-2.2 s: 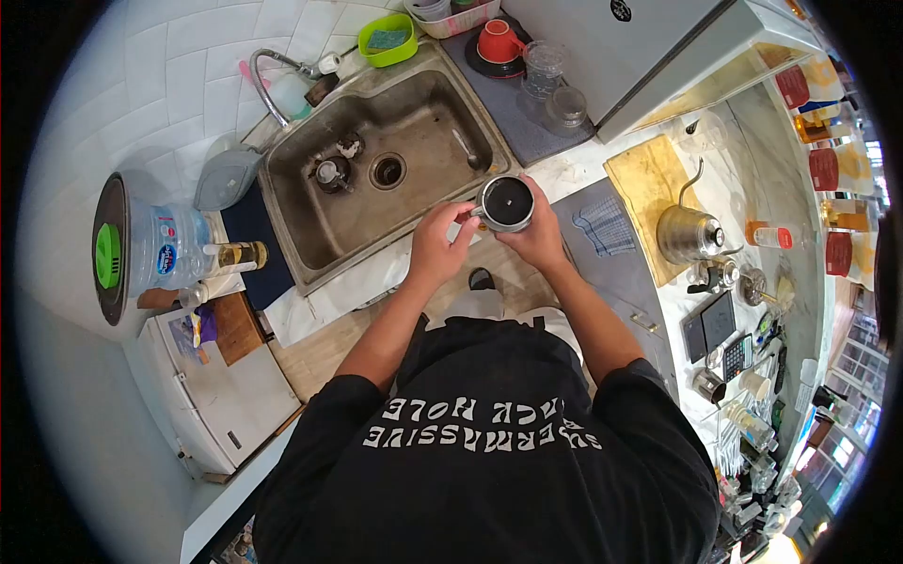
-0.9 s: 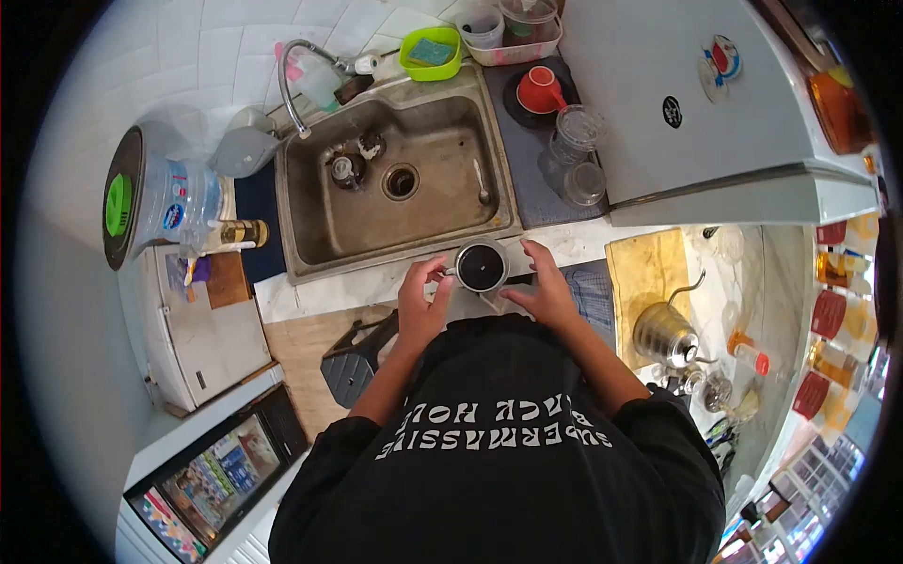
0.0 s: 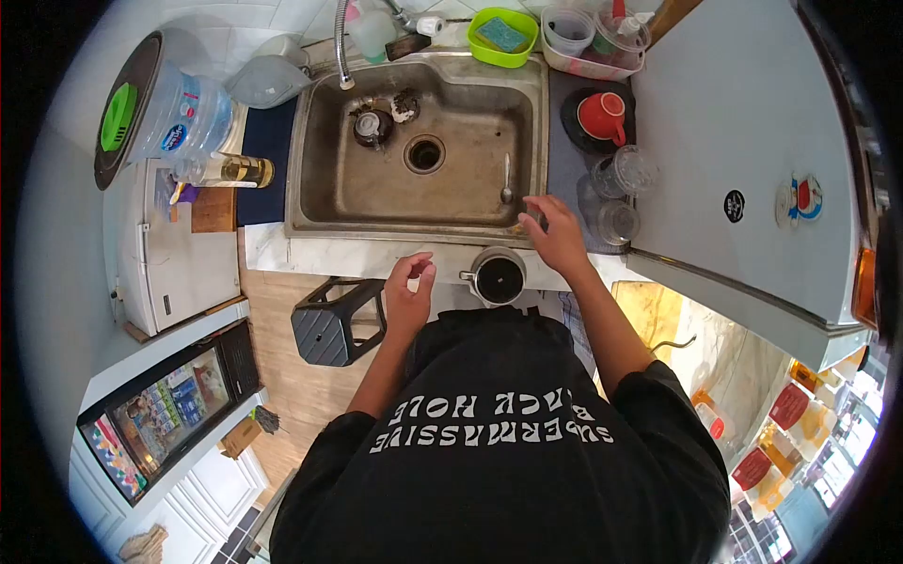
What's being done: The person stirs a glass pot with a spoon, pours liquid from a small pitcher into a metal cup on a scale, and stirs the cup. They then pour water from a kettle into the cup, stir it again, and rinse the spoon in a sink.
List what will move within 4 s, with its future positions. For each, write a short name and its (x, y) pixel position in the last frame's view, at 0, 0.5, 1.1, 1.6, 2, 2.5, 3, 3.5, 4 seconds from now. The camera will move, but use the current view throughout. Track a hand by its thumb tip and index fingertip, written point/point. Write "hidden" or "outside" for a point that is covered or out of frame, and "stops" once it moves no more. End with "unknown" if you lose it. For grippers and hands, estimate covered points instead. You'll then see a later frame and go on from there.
silver metal spoon: (506, 180) (503, 172) (500, 162) hidden hidden hidden (517, 176) (527, 197) (530, 230)
left hand: (431, 264)/(428, 253) (413, 260)/(411, 251) (397, 260)/(396, 253) (402, 262)/(399, 253) (410, 259)/(407, 249) (417, 254)/(414, 243) (427, 252)/(425, 241) (438, 257)/(436, 246) (453, 269)/(453, 252)
right hand: (523, 213)/(528, 196) (491, 173)/(489, 166) (503, 187)/(505, 187) (513, 183)/(508, 171) (510, 189)/(508, 176) (509, 184)/(507, 172) (537, 186)/(532, 178) (552, 217)/(550, 202) (566, 255)/(565, 235)

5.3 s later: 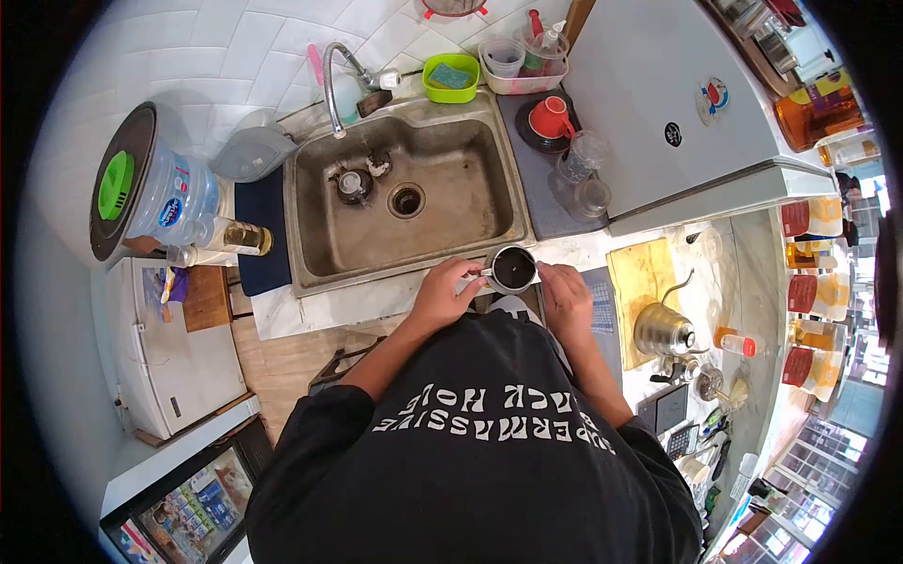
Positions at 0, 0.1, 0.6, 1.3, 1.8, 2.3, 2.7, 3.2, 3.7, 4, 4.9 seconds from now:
right hand: (544, 276)/(539, 263) (542, 280)/(536, 264) (542, 297)/(534, 281) (546, 296)/(542, 286) (546, 287)/(540, 269) (548, 287)/(540, 264) (546, 287)/(537, 266) (537, 285)/(533, 269) (534, 273)/(534, 264) stops

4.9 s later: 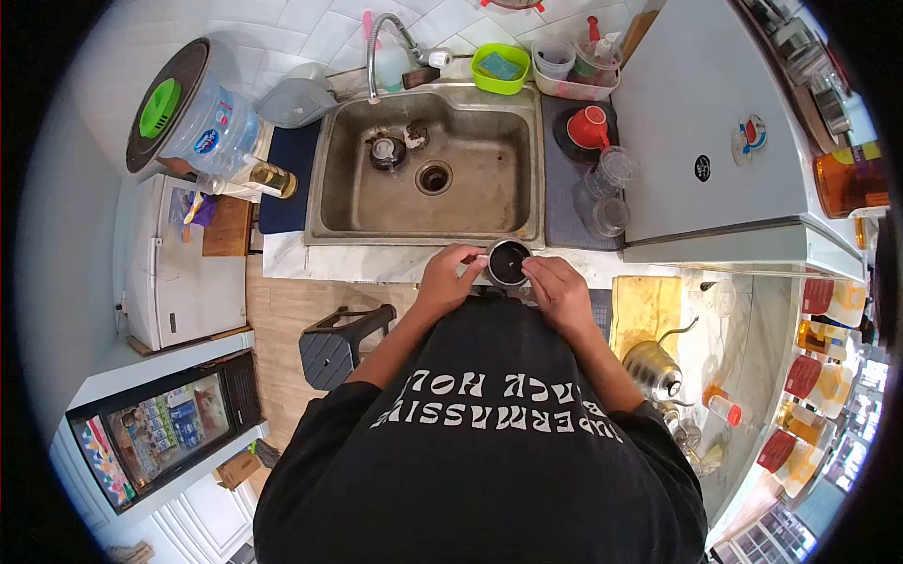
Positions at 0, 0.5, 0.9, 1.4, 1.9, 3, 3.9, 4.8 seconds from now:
metal coffee filter cup on a glass: (508, 264) (508, 263) (509, 263) (508, 262) (508, 263) (511, 264) (509, 275) (592, 411)
silver metal spoon: (519, 262) (521, 263) (523, 262) (523, 256) (519, 259) hidden (532, 288) (617, 451)
left hand: (484, 259)/(479, 250) (484, 259)/(479, 249) (483, 259)/(478, 250) (484, 258)/(478, 249) (484, 259)/(479, 250) (486, 286)/(484, 236) (500, 299)/(520, 262) (572, 419)/(605, 398)
right hand: (530, 274)/(528, 261) (533, 272)/(531, 260) (536, 271)/(533, 260) (533, 270)/(531, 258) (530, 271)/(528, 258) (533, 275)/(535, 264) (524, 316)/(534, 303) (598, 467)/(615, 462)

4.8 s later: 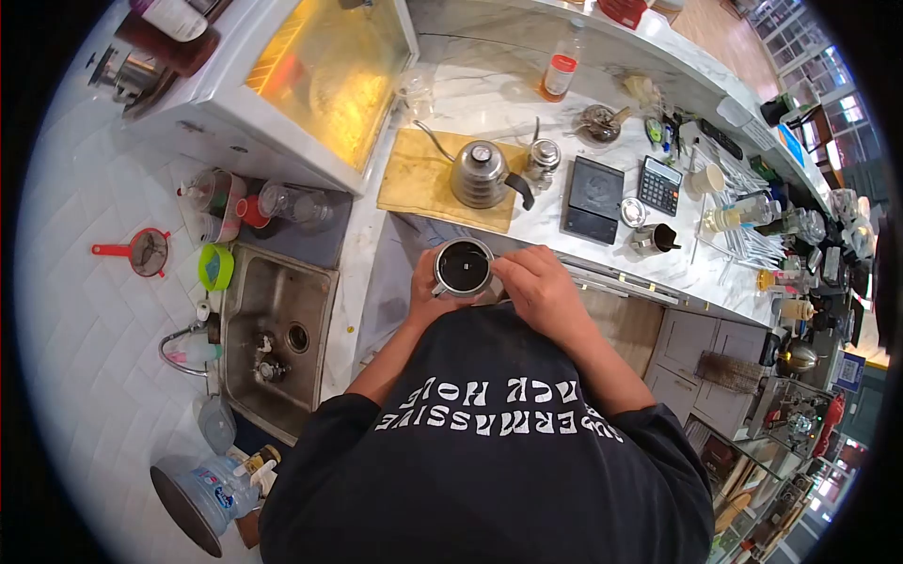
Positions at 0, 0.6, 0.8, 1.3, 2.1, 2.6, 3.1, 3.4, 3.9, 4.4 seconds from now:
metal coffee filter cup on a glass: (463, 268) (526, 248) (540, 242) (592, 209) (612, 181) stops
silver metal spoon: (483, 258) (550, 240) (567, 230) (619, 205) (639, 175) (643, 178) (640, 178) (642, 179) (637, 175) (635, 176)
left hand: (478, 288)/(456, 249) (538, 270)/(517, 229) (546, 266)/(530, 220) (594, 234)/(587, 189) (612, 205)/(606, 163) (604, 208)/(588, 159) (602, 181)/(595, 177) (604, 180)/(596, 179) (610, 181)/(601, 177) (608, 185)/(604, 179)
right hand: (506, 282)/(495, 263) (569, 259)/(564, 243) (584, 251)/(580, 236) (630, 221)/(631, 210) (647, 189)/(648, 182) stops

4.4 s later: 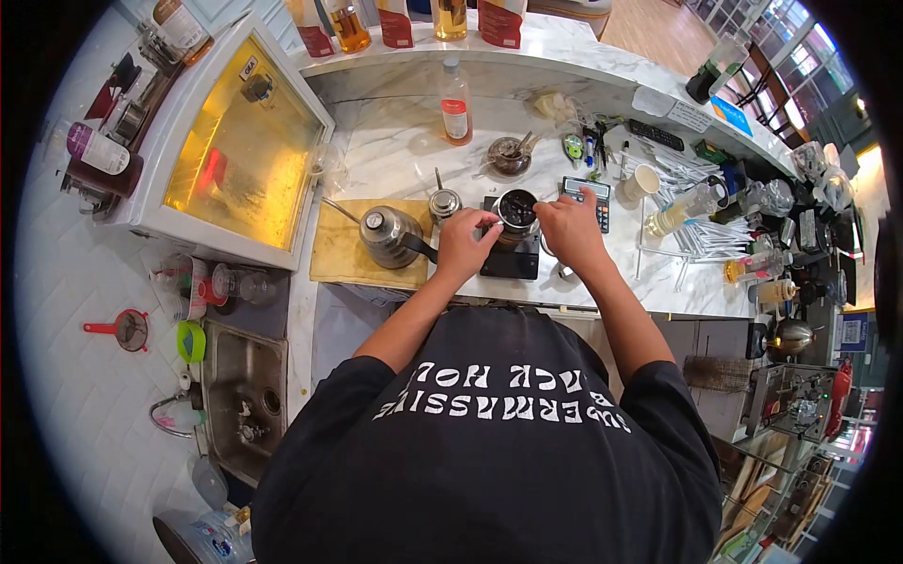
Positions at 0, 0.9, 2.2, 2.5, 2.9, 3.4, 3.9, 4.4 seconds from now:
silver metal spoon: (528, 207) (531, 205) (530, 224) (406, 267) (266, 347) (255, 386) (248, 376) (267, 364)
left hand: (500, 224)/(494, 219) (494, 229)/(496, 218) (449, 286)/(442, 260) (375, 320)/(364, 300) (280, 393)/(271, 383) (254, 451)/(248, 444) (250, 461)/(247, 458) (250, 450)/(250, 448)
right hand: (546, 214)/(543, 214) (553, 216)/(546, 212) (556, 239)/(552, 230) (451, 272)/(444, 265) (296, 339)/(291, 330) (270, 379)/(263, 370) (259, 368)/(260, 369) (277, 360)/(280, 360)

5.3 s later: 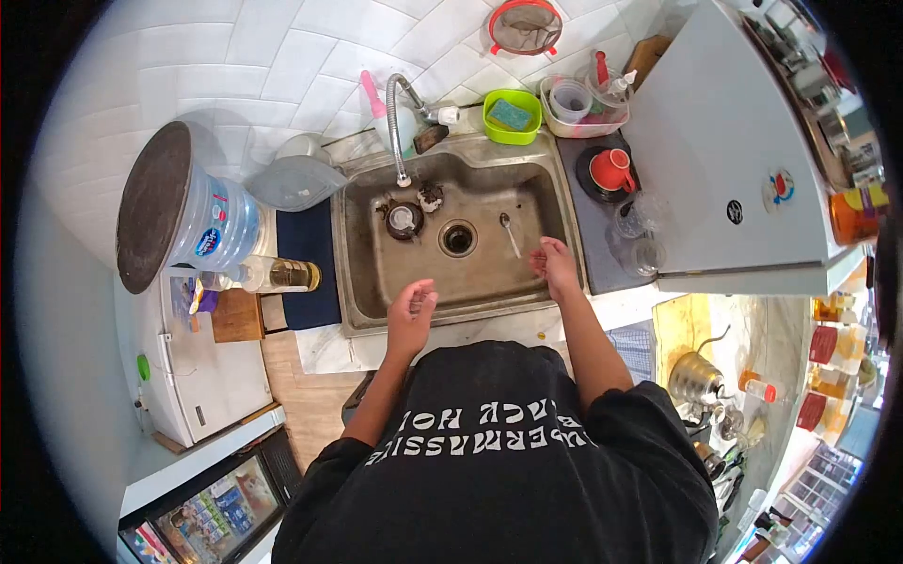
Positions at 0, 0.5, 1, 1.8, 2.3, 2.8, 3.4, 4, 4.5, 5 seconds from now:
small black spoon: hidden hidden hidden (677, 517) (677, 517) (677, 514) (683, 514) (714, 518) (724, 490) (723, 489)
left hand: (432, 292)/(430, 280) (491, 330)/(491, 315) (595, 412)/(599, 398) (659, 490)/(665, 483) (670, 506)/(677, 502) (675, 508)/(681, 500) (675, 510)/(683, 498) (706, 485)/(711, 479) (711, 472)/(719, 463) (712, 470)/(716, 463)
right hand: (542, 237)/(538, 239) (602, 342)/(590, 333) (647, 446)/(638, 437) (664, 524)/(665, 515) (674, 540)/(675, 534) (676, 514)/(676, 511) (679, 516)/(682, 512) (709, 525)/(712, 519) (714, 498)/(720, 494) (711, 498)/(718, 494)

